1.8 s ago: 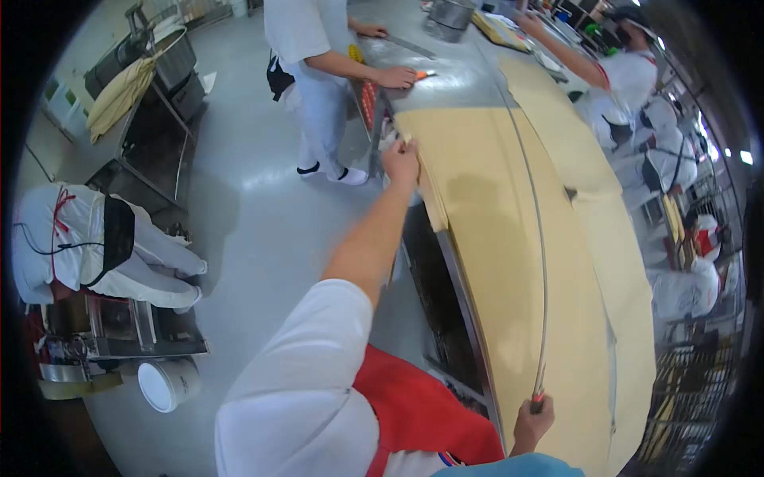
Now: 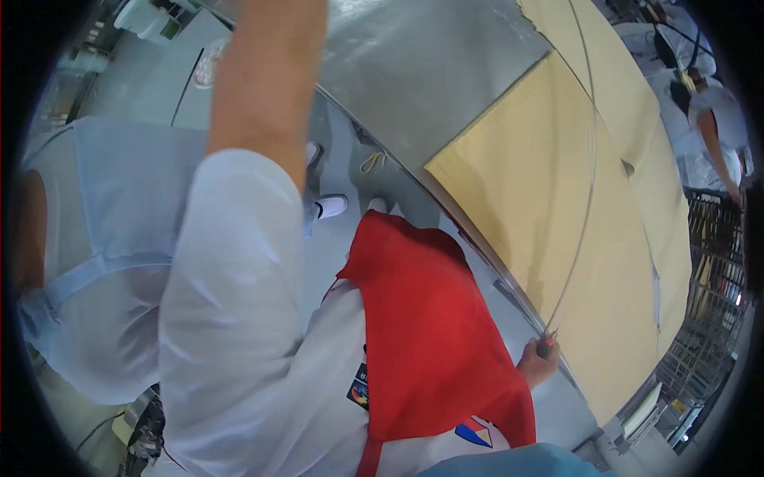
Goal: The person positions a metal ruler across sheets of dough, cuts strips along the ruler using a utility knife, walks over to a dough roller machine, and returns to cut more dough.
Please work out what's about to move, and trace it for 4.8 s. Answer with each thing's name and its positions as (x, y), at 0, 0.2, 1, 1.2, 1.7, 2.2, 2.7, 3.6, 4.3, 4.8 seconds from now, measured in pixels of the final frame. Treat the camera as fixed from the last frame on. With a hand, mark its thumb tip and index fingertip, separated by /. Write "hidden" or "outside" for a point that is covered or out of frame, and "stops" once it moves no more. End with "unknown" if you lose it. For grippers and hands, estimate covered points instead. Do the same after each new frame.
long metal ruler: hidden hidden (552, 170) (509, 147) (513, 193) (521, 234) (512, 215) (478, 294) (556, 393) (587, 386)
red and black utility knife: hidden hidden (557, 264) (511, 248) (510, 301) (522, 309) (518, 310) (468, 406) (507, 440) (525, 442)

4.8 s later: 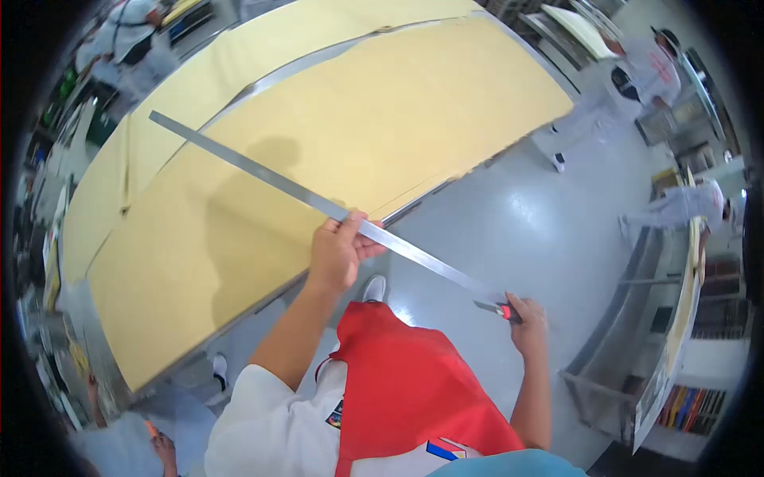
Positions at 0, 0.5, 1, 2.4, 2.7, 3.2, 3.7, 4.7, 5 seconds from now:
long metal ruler: (340, 215) (503, 153) (580, 124) (530, 58) (505, 52) (498, 31) (487, 26) stops
red and black utility knife: (503, 310) (573, 272) (597, 166) (571, 69) (564, 54) (540, 36) (532, 29) stops
left hand: (368, 207)/(377, 208) (522, 146)/(521, 154) (540, 67)/(539, 73) (532, 48)/(533, 51) (508, 38)/(509, 40) (486, 26)/(486, 27) (466, 25)/(467, 27) (454, 30)/(456, 32) (453, 30)/(456, 32)
right hand: (522, 312)/(519, 292) (579, 274)/(584, 260) (604, 174)/(602, 157) (575, 72)/(570, 69) (568, 58)/(566, 57) (547, 39)/(545, 40) (539, 33)/(536, 33) stops

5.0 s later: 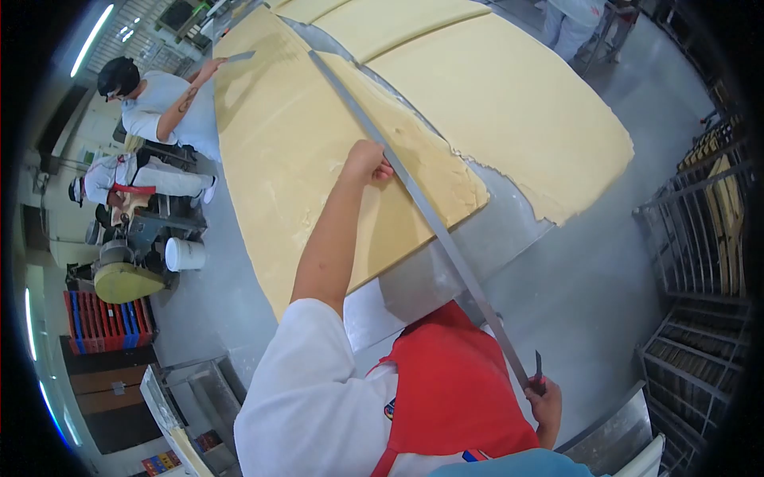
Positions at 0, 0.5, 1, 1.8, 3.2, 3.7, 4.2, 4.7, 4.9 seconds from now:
long metal ruler: (424, 209) (424, 207) (427, 211) (436, 223) (434, 211) (436, 212) (436, 206) (431, 202) (428, 200)
red and black utility knife: (538, 378) (540, 378) (542, 380) (551, 377) (554, 374) (556, 375) (556, 369) (583, 334) (588, 277)
left hand: (381, 148)/(389, 158) (381, 148)/(388, 156) (381, 147)/(388, 156) (407, 172)/(378, 131) (409, 181)/(378, 130) (410, 180)/(377, 129) (416, 187)/(377, 129) stops
right hand: (526, 392)/(531, 386) (528, 393)/(531, 387) (528, 392)/(532, 387) (539, 388)/(542, 383) (541, 385)/(542, 380) (541, 385)/(542, 380) (541, 383)/(542, 375) (577, 358)/(582, 344) (588, 303)/(593, 281)

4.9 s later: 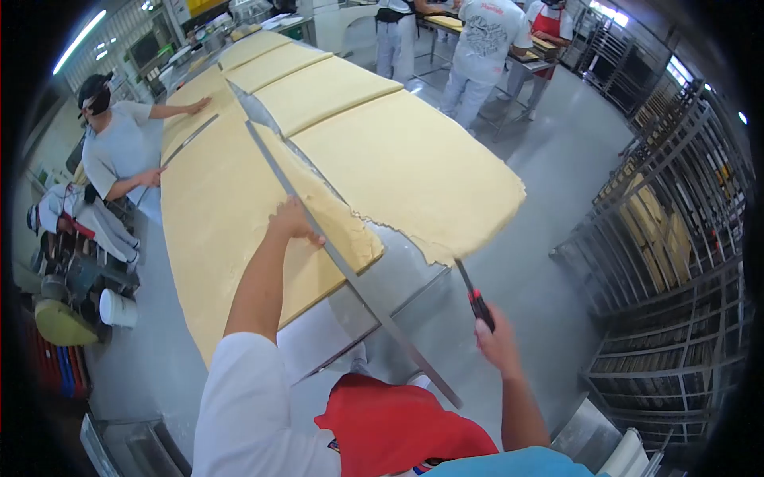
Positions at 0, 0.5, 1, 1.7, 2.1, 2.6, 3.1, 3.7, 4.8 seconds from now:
long metal ruler: (338, 260) (335, 221) (335, 221) (335, 221) (335, 221) (335, 221) (346, 271) (325, 253) (319, 259)
red and black utility knife: (476, 301) (316, 138) (257, 123) (251, 121) (279, 154) (342, 248) (407, 324) (427, 364) (415, 366)
left hand: (321, 245)/(297, 199) (317, 240)/(289, 200) (312, 235)/(291, 201) (313, 229)/(291, 197) (320, 235)/(296, 199) (320, 239)/(295, 199) (314, 241)/(295, 212) (301, 215)/(289, 207) (294, 220)/(281, 204)
right hand: (481, 321)/(483, 304) (331, 156)/(328, 135) (263, 126)/(262, 122) (256, 122)/(255, 123) (287, 154)/(282, 149) (365, 266)/(354, 247) (425, 346)/(422, 330) (430, 387)/(431, 386) (418, 388)/(422, 384)

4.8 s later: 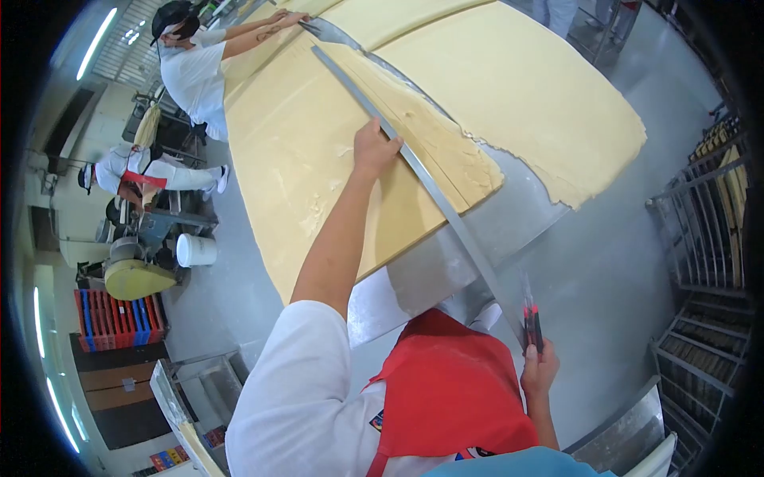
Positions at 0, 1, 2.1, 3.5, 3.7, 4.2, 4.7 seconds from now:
long metal ruler: (430, 185) (437, 192) (442, 205) (396, 129) stops
red and black utility knife: (531, 318) (534, 312) (536, 308) (327, 53) (318, 48) (319, 49) (312, 44)
left hand: (402, 141)/(383, 123) (403, 143)/(375, 106) unknown
right hand: (531, 345)/(534, 339) (534, 337)/(537, 334) (539, 335)/(540, 331) (336, 60)/(334, 49) (327, 53)/(325, 43) (326, 52)/(324, 42) (317, 46)/(319, 44)

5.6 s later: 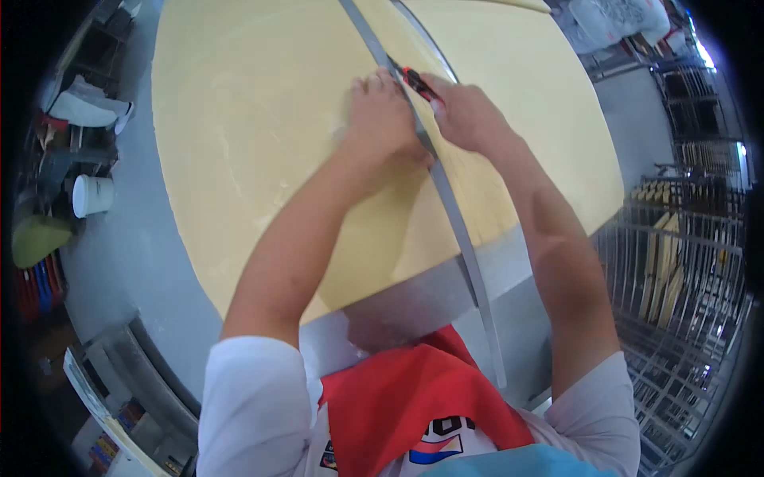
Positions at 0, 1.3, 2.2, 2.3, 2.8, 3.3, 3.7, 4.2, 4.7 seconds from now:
long metal ruler: (434, 165) (449, 205) (431, 206) (430, 204) (427, 201) (434, 229) (440, 234) (440, 234) (420, 193)
red and black utility knife: (414, 80) (504, 334) (493, 342) (491, 343) (490, 341) (490, 340) (496, 339) (495, 337) (517, 278)
left hand: (423, 160)/(396, 87) (421, 153)/(400, 81) (405, 159)/(374, 78) (406, 159)/(373, 79) (403, 154)/(371, 73) (399, 148)/(382, 71) (400, 150)/(373, 71) (397, 146)/(373, 72) (406, 160)/(376, 70)
right hand: (439, 101)/(425, 75) (500, 360)/(497, 354) (491, 367)/(488, 360) (489, 367)/(488, 360) (490, 366)/(487, 360) (489, 366)/(488, 359) (496, 363)/(493, 357) (496, 362)/(493, 356) (516, 313)/(519, 292)

